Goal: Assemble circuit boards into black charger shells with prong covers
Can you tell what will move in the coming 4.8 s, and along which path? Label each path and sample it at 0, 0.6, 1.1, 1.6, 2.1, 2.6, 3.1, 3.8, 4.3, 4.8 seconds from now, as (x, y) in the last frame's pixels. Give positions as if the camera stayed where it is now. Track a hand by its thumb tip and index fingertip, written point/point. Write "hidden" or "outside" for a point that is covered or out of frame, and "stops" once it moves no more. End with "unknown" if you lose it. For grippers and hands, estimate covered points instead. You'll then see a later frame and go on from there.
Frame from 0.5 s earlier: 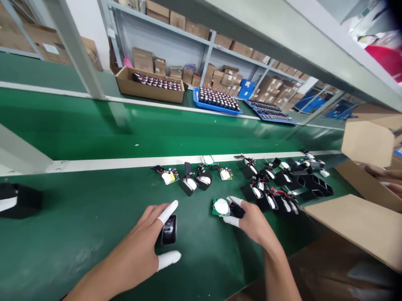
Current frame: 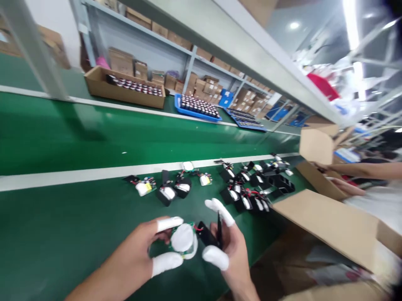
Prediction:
black charger shell: (161, 246) (153, 249) (147, 251) (151, 251) (148, 255) (149, 257) (151, 256) (152, 257) stops
circuit board with prong cover: (184, 239) (192, 244) (166, 240) (185, 234) (168, 245) (166, 247) (164, 247) (161, 250) (166, 249) (163, 247)
black tweezers: (219, 232) (218, 243) (191, 231) (206, 227) (196, 236) hidden hidden (189, 247) (176, 231) (173, 229)
left hand: (185, 253)/(186, 222) (173, 263)/(173, 220) (156, 260)/(153, 226) (156, 300)/(145, 242) (158, 267)/(161, 228) (158, 266)/(160, 231) (158, 267)/(160, 232) (158, 268)/(158, 230) (161, 265)/(159, 234) (161, 264)/(161, 234)
right hand: (209, 247)/(212, 215) (199, 263)/(218, 210) (167, 254)/(192, 201) (185, 240)/(206, 203) (170, 258)/(195, 208) (169, 271)/(180, 219) (170, 271)/(177, 223) (164, 265)/(183, 220) (158, 253)/(166, 231) (158, 240)/(164, 231)

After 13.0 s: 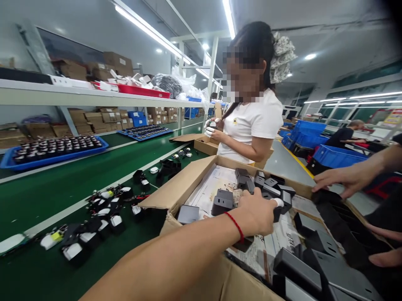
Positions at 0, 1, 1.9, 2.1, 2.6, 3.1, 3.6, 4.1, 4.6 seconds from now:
black charger shell: (273, 209) hidden outside outside outside outside outside outside outside

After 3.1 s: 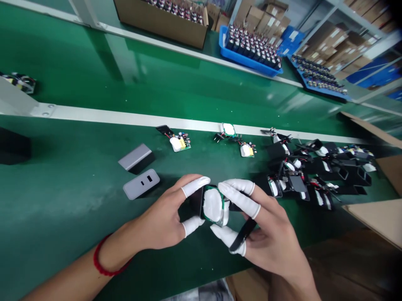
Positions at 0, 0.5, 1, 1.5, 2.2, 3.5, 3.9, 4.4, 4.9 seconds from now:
black tweezers: (243, 235) (245, 244) (241, 245) (237, 240) (221, 243) hidden (226, 203) (228, 202) (235, 217)
left hand: (201, 215)/(212, 185) (200, 216)/(213, 186) (200, 217)/(215, 186) (201, 215)/(215, 186) (201, 216)/(219, 192) (204, 218)/(204, 186) (203, 217)/(206, 187) (203, 216)/(208, 192) (207, 226)/(206, 199)
right hand: (222, 222)/(220, 192) (222, 226)/(220, 195) (223, 222)/(220, 196) (222, 223)/(219, 196) (232, 223)/(214, 202) unknown

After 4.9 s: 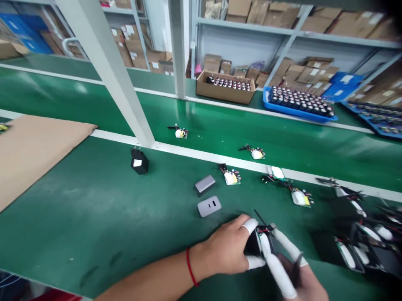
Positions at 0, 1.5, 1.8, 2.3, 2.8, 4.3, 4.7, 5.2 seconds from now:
black tweezers: (296, 271) hidden hidden (375, 211) (341, 269) (329, 286) outside (329, 296)
black charger shell: (209, 207) (209, 207) (207, 197) (260, 217) (258, 237) (257, 240) stops
circuit board with prong cover: (257, 154) (285, 154) (293, 154) (372, 185) (313, 245) (285, 244) (285, 248) (281, 246)
left hand: (264, 265)/(261, 236) (205, 190)/(206, 174) (202, 179)/(208, 169) (256, 227)/(259, 214) (264, 258)/(270, 226) (279, 265)/(285, 229) (281, 271)/(285, 232) (278, 266)/(287, 234)
right hand: (267, 258)/(271, 246) (283, 163)/(285, 158) (293, 157)/(295, 154) (371, 193)/(368, 199) (313, 262)/(323, 232) (281, 271)/(306, 233) (281, 280)/(317, 236) (276, 273)/(299, 230)

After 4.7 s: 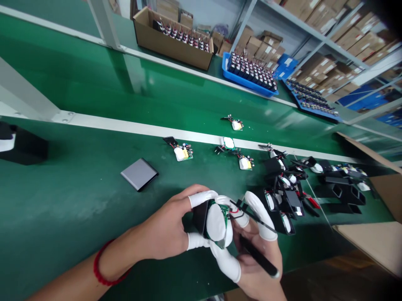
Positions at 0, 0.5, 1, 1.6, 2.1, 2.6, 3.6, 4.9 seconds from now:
black tweezers: (258, 256) (251, 251) (226, 230) (222, 229) (237, 230) hidden hidden hidden
black charger shell: (199, 218) (197, 218) (198, 216) (200, 211) (205, 208) (222, 216) (309, 233) hidden
black charger shell: (139, 175) (139, 175) (139, 175) (139, 175) (139, 175) (139, 175) (150, 177) (148, 178)
circuit board with prong cover: (217, 223) (215, 222) (212, 215) (211, 210) (217, 209) (234, 209) (328, 234) hidden
left hand: (215, 243)/(223, 204) (214, 238)/(224, 206) (212, 233)/(215, 197) (209, 224)/(213, 192) (214, 223)/(213, 191) (213, 214)/(224, 196) (165, 186)/(163, 166) (142, 189)/(141, 163)
right hand: (215, 251)/(249, 199) (211, 245)/(236, 197) (212, 220)/(207, 207) (215, 208)/(209, 212) (228, 208)/(217, 219) (231, 237)/(235, 213) (318, 234)/(325, 232) unknown

